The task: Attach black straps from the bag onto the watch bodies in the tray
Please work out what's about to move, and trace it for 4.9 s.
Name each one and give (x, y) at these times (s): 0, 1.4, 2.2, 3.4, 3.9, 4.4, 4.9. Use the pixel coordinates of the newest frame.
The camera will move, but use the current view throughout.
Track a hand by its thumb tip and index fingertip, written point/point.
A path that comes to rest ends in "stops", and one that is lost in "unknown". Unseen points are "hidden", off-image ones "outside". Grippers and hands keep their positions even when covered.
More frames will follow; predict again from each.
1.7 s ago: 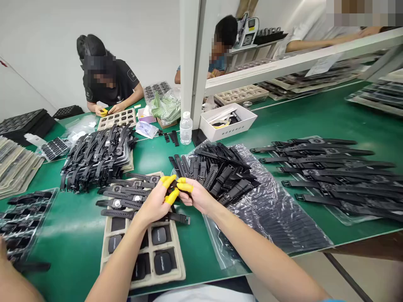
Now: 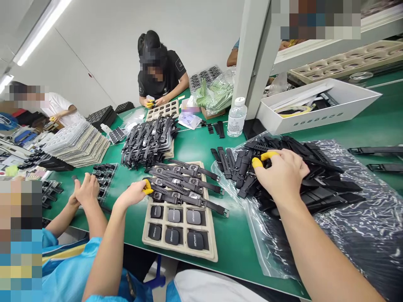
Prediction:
black square watch body: (195, 217) (201, 161) (213, 176) (215, 176) (216, 175) (218, 174) (217, 178)
black watch strap pair: hidden (237, 171) (226, 193) (222, 186) (224, 186) stops
left hand: (150, 189)/(148, 190) (200, 170)/(202, 163) (206, 182)/(220, 169) (207, 179)/(221, 168) (208, 178)/(221, 168) (212, 179)/(223, 167) (215, 183)/(219, 174)
right hand: (257, 162)/(259, 160) (227, 167)/(230, 167) (214, 177)/(215, 185) (214, 181)/(217, 183) (218, 179)/(219, 182) (220, 175)/(222, 177) (216, 177)/(221, 182)

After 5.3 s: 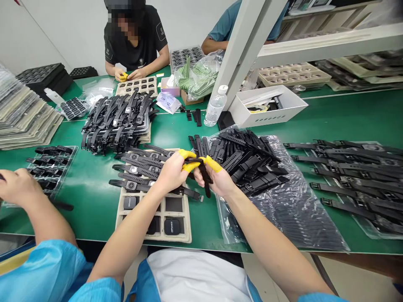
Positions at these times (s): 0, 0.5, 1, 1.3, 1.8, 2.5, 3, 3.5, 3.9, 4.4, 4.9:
black square watch body: (191, 161) (175, 154) (194, 164) (194, 162) (197, 165) (195, 155) (171, 171) (173, 205) stops
black square watch body: (153, 205) (153, 205) (153, 205) (153, 205) (153, 205) (153, 205) (153, 205) hidden hidden hidden (174, 181)
black watch strap pair: (205, 176) (191, 162) (201, 174) (202, 172) (203, 172) (204, 163) (185, 176) (193, 214) stops
left hand: (193, 164)/(195, 157) (155, 135)/(146, 138) (186, 166)/(201, 155) (187, 165)/(199, 155) (193, 168)/(200, 157) (180, 159)/(190, 140) (147, 171)/(156, 169) (159, 196)/(164, 198) (151, 206)/(151, 205) (148, 206)/(149, 209) (171, 186)/(171, 182)
right hand: (203, 157)/(197, 167) (192, 165)/(194, 173) (194, 167)/(196, 170) (197, 164)/(200, 168) (197, 163)/(201, 167) (199, 165)/(198, 165) (193, 181)/(191, 185) (203, 214)/(197, 214) (208, 158)/(207, 153) (205, 165)/(203, 158) (200, 168)/(202, 163)

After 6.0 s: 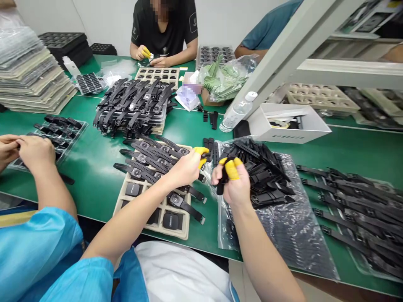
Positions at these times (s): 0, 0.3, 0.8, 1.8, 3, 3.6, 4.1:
black square watch body: (205, 156) (208, 163) (213, 161) (211, 163) (210, 159) (212, 158) (213, 158)
black watch strap pair: (224, 174) (215, 182) (219, 179) (218, 180) (212, 176) (214, 171) (214, 170)
left hand: (196, 164)/(207, 153) (197, 166)/(216, 158) (199, 164)/(216, 156) (206, 165)/(214, 162) (200, 163)/(215, 155) (200, 160)/(214, 152) (199, 161)/(214, 152)
right hand: (228, 160)/(221, 163) (209, 169)/(207, 174) (218, 164)/(214, 170) (214, 163)/(214, 173) (210, 165)/(208, 168) (216, 164)/(214, 167) (219, 162)/(217, 166)

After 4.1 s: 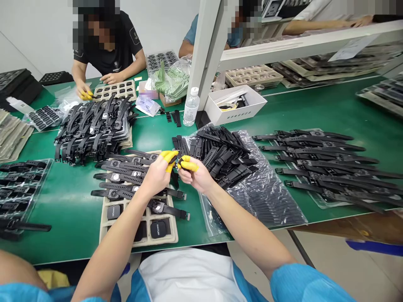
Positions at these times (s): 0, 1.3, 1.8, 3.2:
black square watch body: (177, 159) (178, 162) (181, 159) (136, 212)
black watch strap pair: (183, 169) hidden hidden (155, 221)
left hand: (168, 165)/(178, 153) (175, 167)/(185, 155) (174, 164)/(186, 151) (122, 203)/(125, 204)
right hand: (181, 162)/(183, 165) (179, 163)/(183, 165) (182, 159)/(182, 162) (193, 154)/(197, 145)

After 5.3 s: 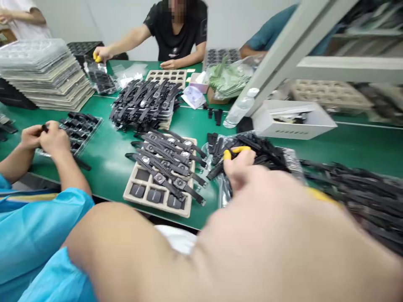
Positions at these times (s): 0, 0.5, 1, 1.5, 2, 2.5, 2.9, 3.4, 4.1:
black square watch body: hidden hidden hidden (168, 204) (176, 200) (177, 195) (192, 143) (196, 141) (199, 142)
black watch strap pair: (218, 168) (215, 164) (224, 155) (216, 163) (217, 161) (216, 162) (223, 156) (202, 157) (204, 154)
right hand: (225, 153)/(230, 151) (231, 148)/(235, 148) (230, 146)/(230, 149) (227, 147)/(230, 147) (222, 148)/(226, 146) (222, 147)/(225, 146) (235, 138)/(236, 138) (197, 142)/(196, 147) (200, 144)/(199, 149)

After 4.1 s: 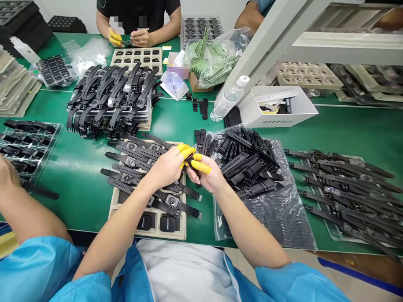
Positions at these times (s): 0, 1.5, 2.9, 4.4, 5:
black square watch body: (190, 159) (187, 153) (191, 158) (177, 156) (123, 207)
black watch strap pair: (197, 172) (202, 171) (197, 168) (194, 163) (144, 210)
left hand: (180, 161)/(195, 151) (184, 156)/(188, 147) (181, 157)/(194, 148) (149, 154)/(153, 151) (110, 201)/(112, 202)
right hand: (192, 161)/(190, 164) (198, 151)/(193, 154) (193, 158)/(193, 160) (187, 167)/(184, 165) (201, 157)/(205, 154)

